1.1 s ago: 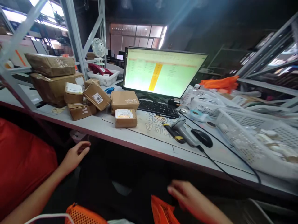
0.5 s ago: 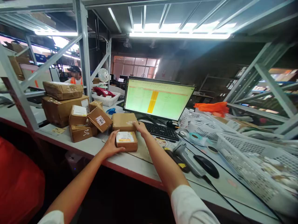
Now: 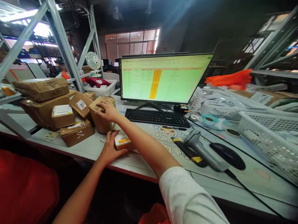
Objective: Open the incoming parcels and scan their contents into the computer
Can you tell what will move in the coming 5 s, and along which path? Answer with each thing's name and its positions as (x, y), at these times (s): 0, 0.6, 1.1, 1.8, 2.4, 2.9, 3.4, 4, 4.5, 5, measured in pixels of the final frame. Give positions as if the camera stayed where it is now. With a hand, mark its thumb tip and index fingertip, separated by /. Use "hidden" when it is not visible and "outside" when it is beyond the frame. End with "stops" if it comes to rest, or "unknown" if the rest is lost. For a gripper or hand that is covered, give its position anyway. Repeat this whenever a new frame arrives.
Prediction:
small flat cardboard parcel with white and yellow label: (123, 141) (126, 140) (129, 140) (140, 141) (132, 143) (129, 143) (130, 144) (130, 139) (133, 139) (133, 140)
gray handheld barcode scanner: (203, 149) (203, 149) hidden hidden (197, 139) (207, 155) stops
black and yellow utility knife: (189, 152) (189, 152) (189, 152) (189, 152) (189, 152) (189, 152) (189, 152) (181, 145) (162, 145) (165, 149)
left hand: (127, 149)/(119, 131) (127, 150)/(119, 131) (126, 152)/(118, 130) (134, 150)/(132, 131) (131, 155)/(120, 131) (127, 154)/(119, 133) (128, 155)/(120, 133) (123, 128)/(123, 132) (130, 149)/(124, 129) (130, 149)/(123, 132)
right hand: (95, 113)/(96, 105) (98, 114)/(103, 101) (170, 125)/(170, 116) unknown

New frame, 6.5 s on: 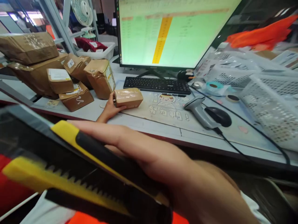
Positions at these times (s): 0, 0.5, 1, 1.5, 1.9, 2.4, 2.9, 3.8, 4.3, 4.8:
small flat cardboard parcel with white and yellow label: (128, 98) (129, 98) (133, 100) (130, 100) (133, 107) (131, 107) (132, 109) (134, 109) (133, 105) (129, 107)
black and yellow utility knife: hidden (147, 104) (144, 102) (156, 107) (146, 100) (152, 102) (162, 110) hidden hidden (186, 122)
left hand: (126, 107)/(116, 91) (127, 107)/(129, 87) (129, 106)/(133, 88) (132, 108)/(125, 87) (129, 116)/(123, 94) (124, 115)/(119, 96) (131, 115)/(130, 104) (131, 112)/(132, 107) (132, 112)/(132, 107) (130, 123)/(130, 120)

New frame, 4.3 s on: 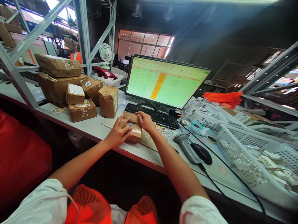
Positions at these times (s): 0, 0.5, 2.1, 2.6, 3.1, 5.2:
small flat cardboard parcel with white and yellow label: (132, 128) (129, 128) (249, 193) hidden hidden hidden
round white device: hidden hidden hidden hidden (133, 124) (139, 125)
clear plastic wrapping: hidden hidden hidden hidden (137, 124) outside
left hand: (131, 133)/(132, 129) (128, 143)/(129, 141) unknown
right hand: (138, 114)/(134, 115) (136, 116)/(138, 123) outside unknown

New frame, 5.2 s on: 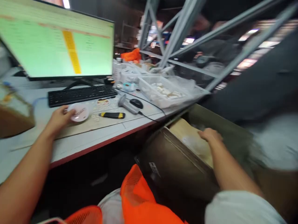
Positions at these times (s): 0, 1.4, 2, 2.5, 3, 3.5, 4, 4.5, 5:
gray handheld barcode scanner: (128, 105) (104, 107) (122, 99) (127, 104) (127, 104) (127, 104) (127, 104) (123, 101) (125, 102)
round white device: (79, 113) (93, 126) (88, 118) (82, 114) (68, 121) hidden hidden hidden hidden
small cardboard parcel with white label: outside outside outside outside outside outside outside outside (3, 124)
left hand: (78, 111)/(75, 111) (94, 129)/(93, 115) (92, 128)/(86, 110) (88, 124)/(79, 106) (68, 123)/(60, 111) unknown
right hand: (192, 118)/(194, 122) (106, 114)/(113, 111) (119, 98)/(122, 94) (101, 97)/(101, 94) (64, 112)/(69, 117) (65, 120)/(69, 123) (68, 123)/(71, 123) (119, 102)/(120, 99) (122, 107)/(125, 102)

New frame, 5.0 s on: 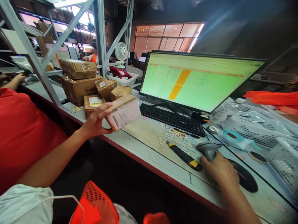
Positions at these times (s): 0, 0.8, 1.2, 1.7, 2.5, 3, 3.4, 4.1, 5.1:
gray handheld barcode scanner: (210, 152) (167, 172) (173, 177) (185, 190) (197, 165) (212, 154) hidden hidden (218, 164)
black and yellow utility knife: (184, 156) (184, 156) (184, 156) (184, 156) (184, 156) (184, 156) (184, 156) (184, 156) (178, 146)
small cardboard parcel with white label: (123, 113) (151, 131) (150, 131) (148, 137) (145, 136) (139, 124) (140, 127) (141, 127) (137, 122)
left hand: (113, 129)/(111, 110) (138, 135)/(141, 121) (144, 123)/(143, 118) (146, 126)/(148, 122) (143, 125)/(145, 119) (138, 131)/(128, 114) (138, 132)/(133, 117) (139, 133)/(134, 117) (140, 128)/(140, 113)
right hand: (200, 155)/(210, 152) (179, 185)/(170, 167) (184, 190)/(174, 173) (195, 201)/(181, 184) (195, 180)/(192, 173) (210, 156)/(219, 158) (195, 131)/(194, 126) (178, 127)/(182, 123) (176, 147)/(172, 141)

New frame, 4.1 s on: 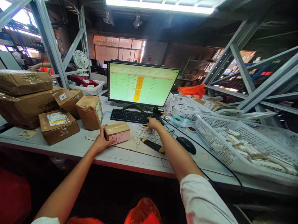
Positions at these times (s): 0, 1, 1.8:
black and yellow utility knife: (152, 146) (149, 139) hidden
small cardboard parcel with white label: (117, 133) (111, 130) (119, 133)
left hand: (115, 140)/(107, 125) (115, 134)/(111, 120) (122, 139)/(123, 125)
right hand: (146, 123)/(148, 118) (148, 141)/(144, 137) unknown

